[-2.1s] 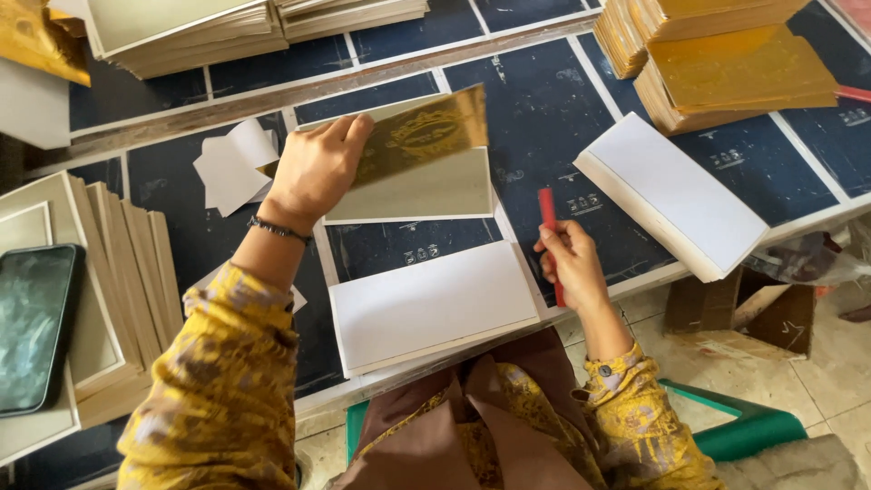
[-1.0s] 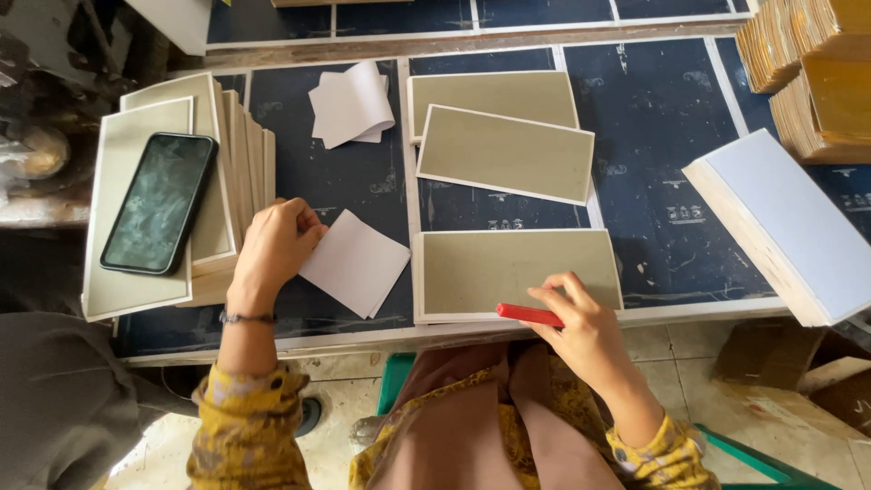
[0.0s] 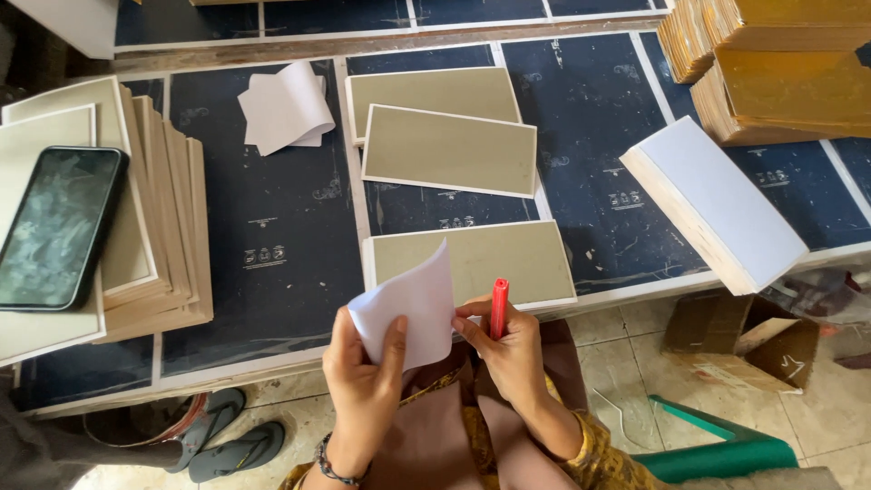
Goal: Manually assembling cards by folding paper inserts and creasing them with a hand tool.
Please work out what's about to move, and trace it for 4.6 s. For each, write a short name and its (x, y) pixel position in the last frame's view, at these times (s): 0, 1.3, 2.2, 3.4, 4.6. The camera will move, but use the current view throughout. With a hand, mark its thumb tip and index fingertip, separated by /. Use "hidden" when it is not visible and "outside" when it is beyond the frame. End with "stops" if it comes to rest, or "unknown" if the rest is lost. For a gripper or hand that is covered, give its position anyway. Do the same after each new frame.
red creasing tool: (499, 309) (608, 278) (604, 275) (427, 262) (378, 282)
white folded paper insert: (406, 310) (477, 264) (465, 269) stops
left hand: (398, 323)/(382, 318) (375, 290)/(377, 296) (374, 296)/(374, 297) (388, 312)/(382, 261) (392, 279)/(385, 236)
right hand: (455, 321)/(457, 317) (579, 279)/(584, 280) (568, 284)/(576, 284) (436, 282)/(421, 249) (398, 313)/(393, 306)

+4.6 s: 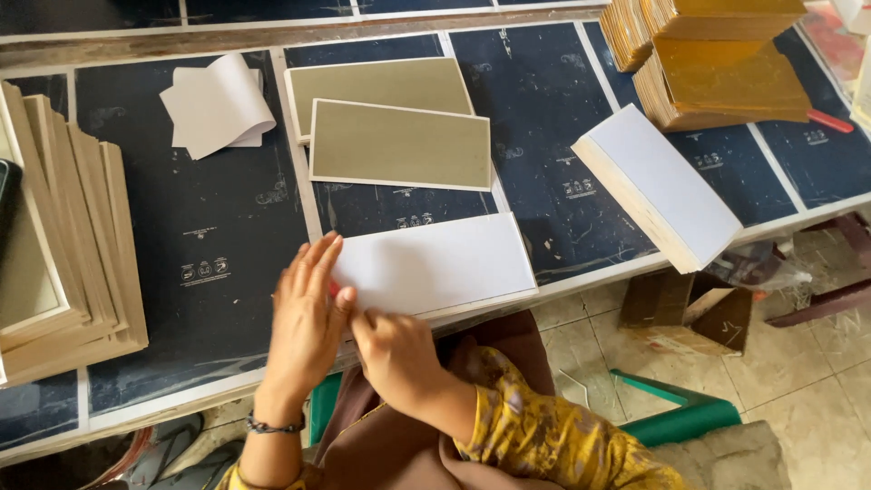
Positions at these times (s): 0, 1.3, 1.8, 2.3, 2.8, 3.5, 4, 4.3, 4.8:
red creasing tool: (335, 290) (551, 248) (559, 246) (555, 248) (554, 249) (480, 304) (476, 274) (496, 261) (544, 278)
olive and gold card: (400, 144) (408, 146) (424, 268) (428, 267) (428, 267) (428, 267) (428, 267) (428, 267) hidden
white folded paper insert: (218, 105) (218, 105) (218, 105) (201, 108) (214, 191) (362, 301) (507, 345) (526, 333) (414, 273)
white folded paper insert: hidden hidden hidden hidden (181, 256) (216, 207) stops
left hand: (349, 287)/(338, 242) (326, 161)/(317, 158) (338, 309)/(323, 307) (274, 86)/(255, 57) (234, 247)/(246, 207) (333, 317)/(290, 286) (433, 340)/(431, 324) (401, 334)/(395, 330) (306, 306)/(303, 310)
right hand: (359, 321)/(352, 314) (553, 233)/(554, 214) (565, 232)/(566, 214) (562, 232)/(561, 213) (557, 233)/(557, 217) (443, 312)/(446, 311) (447, 312)/(452, 312) (439, 315)/(441, 314) (519, 280)/(525, 274)

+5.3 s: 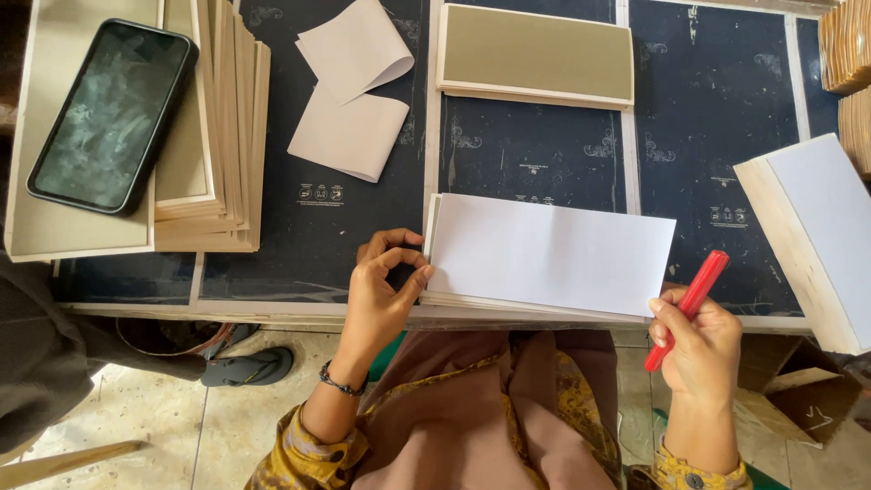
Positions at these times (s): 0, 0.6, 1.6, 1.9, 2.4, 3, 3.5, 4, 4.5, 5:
red creasing tool: (686, 310) (678, 305) (679, 306) (686, 306) (662, 288) (612, 269) (617, 252) (565, 261) (550, 220) (651, 239)
white folded paper insert: (550, 255) (528, 258) (537, 258) stops
left hand: (428, 266)/(427, 274) (424, 271)/(422, 271) (428, 273)/(418, 273) (435, 271)/(445, 244) (447, 290)/(444, 244) (445, 269)/(439, 247) (446, 270)/(438, 221) (491, 245)/(472, 193) (477, 251)/(464, 196) (484, 103)/(491, 66)
right hand: (656, 302)/(661, 308) (640, 305)/(650, 307) (637, 306)/(649, 304) (635, 299)/(669, 299) (661, 275)/(673, 241) (616, 261)/(623, 229) (619, 237)/(623, 212) (574, 294)/(571, 245) (558, 250)/(562, 210) (645, 255)/(656, 229)

